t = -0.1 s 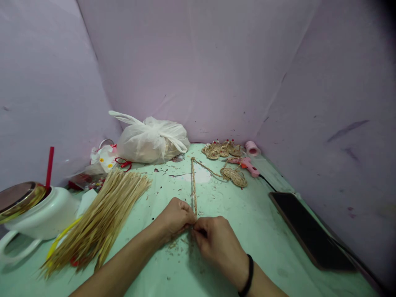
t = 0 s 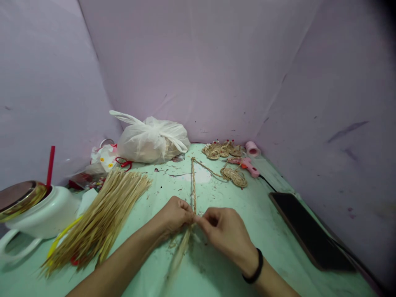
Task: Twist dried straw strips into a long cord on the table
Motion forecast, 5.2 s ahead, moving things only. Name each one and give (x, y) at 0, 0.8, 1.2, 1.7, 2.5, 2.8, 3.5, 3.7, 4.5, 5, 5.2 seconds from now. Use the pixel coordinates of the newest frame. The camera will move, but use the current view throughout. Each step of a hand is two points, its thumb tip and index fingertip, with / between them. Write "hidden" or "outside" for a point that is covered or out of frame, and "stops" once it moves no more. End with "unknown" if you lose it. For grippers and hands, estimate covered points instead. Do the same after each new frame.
dried straw strip: hidden hidden hidden hidden (129, 212) (172, 232) (170, 245) (168, 246) hidden hidden hidden
left hand: (195, 220)/(193, 220) (180, 208)/(180, 211) (140, 182)/(143, 182) (147, 179)/(148, 180) (153, 170)/(155, 166) (190, 214)/(187, 216) (195, 219)/(191, 224) (195, 219)/(190, 222) (198, 221)/(196, 222) (199, 221)/(197, 225) (197, 223)/(198, 226)
right hand: (199, 219)/(202, 229) (193, 217)/(195, 222) (191, 215)/(194, 223) (191, 216)/(195, 223) (192, 215)/(195, 223) (194, 216)/(196, 221) stops

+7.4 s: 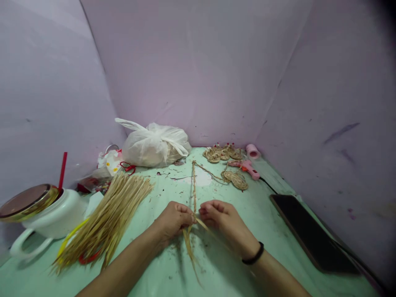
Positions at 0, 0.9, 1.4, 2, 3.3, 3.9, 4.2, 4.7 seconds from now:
left hand: (196, 221)/(195, 223) (195, 225)/(194, 227) (196, 225)/(194, 227) (192, 223)/(191, 225) (200, 225)/(199, 229) (190, 228)/(192, 230) stops
right hand: (202, 205)/(202, 212) (210, 248)/(215, 256) (209, 251)/(217, 258) (195, 216)/(191, 217) (196, 223)/(197, 224) (203, 233)/(200, 241) (193, 233)/(192, 242) (194, 219)/(196, 227)

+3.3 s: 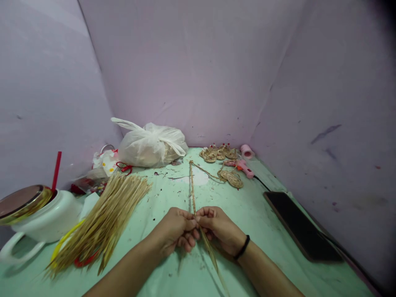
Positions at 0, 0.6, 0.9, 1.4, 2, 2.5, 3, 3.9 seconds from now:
dried straw strip: hidden hidden hidden hidden hidden hidden (126, 205) (184, 222)
left hand: (199, 222)/(199, 226) (189, 226)/(191, 228) (190, 222)/(189, 225) (190, 225)/(190, 226) (180, 219)/(183, 224) (136, 194)/(139, 195) (143, 176)/(140, 179) (188, 223)/(189, 227)
right hand: (195, 221)/(196, 221) (202, 230)/(199, 238) (192, 231)/(192, 239) (193, 217)/(195, 225) (190, 222)/(196, 228) stops

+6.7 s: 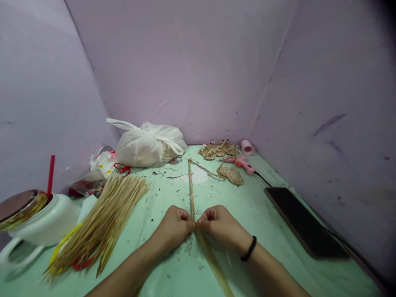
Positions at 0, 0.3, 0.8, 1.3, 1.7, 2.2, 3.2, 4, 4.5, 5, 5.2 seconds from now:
left hand: (190, 228)/(192, 232) (191, 226)/(190, 230) (193, 224)/(188, 225) (188, 230)/(188, 234) (181, 234)/(181, 245) (194, 245)/(193, 248) (186, 229)/(183, 232) (182, 232)/(184, 237) (193, 258)/(195, 249) (191, 233)/(191, 240) (186, 237)/(184, 239)
right hand: (200, 225)/(204, 231) (194, 234)/(192, 241) (197, 208)/(198, 217) (189, 224)/(192, 232) (191, 227)/(192, 230) (188, 226)/(191, 229) (190, 243)/(187, 253) (187, 230)/(192, 233) (186, 231)/(190, 232) (191, 235)/(191, 231) (195, 235)/(196, 239)

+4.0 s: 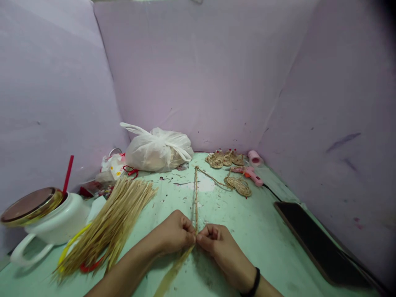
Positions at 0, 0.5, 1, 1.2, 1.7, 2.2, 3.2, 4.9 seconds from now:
left hand: (192, 242)/(193, 247) (202, 271)/(203, 262) (200, 244)/(200, 251) (194, 248)/(193, 250) (193, 247)/(193, 250) (197, 246)/(196, 248) (197, 232)/(191, 247) unknown
right hand: (196, 240)/(201, 244) (195, 242)/(199, 243) (201, 246)/(200, 242) (204, 247)/(204, 251) (199, 256)/(200, 267) (199, 233)/(204, 240) (197, 244)/(201, 246) (143, 186)/(143, 186)

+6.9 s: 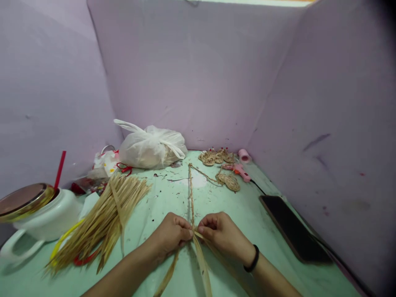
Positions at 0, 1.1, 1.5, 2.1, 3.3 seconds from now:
dried straw strip: (222, 258) (205, 263) (230, 269) (231, 268) (216, 262)
left hand: (193, 234)/(190, 239) (199, 232)/(194, 239) (202, 230)/(196, 241) (191, 235)/(193, 239) (194, 231)/(193, 235)

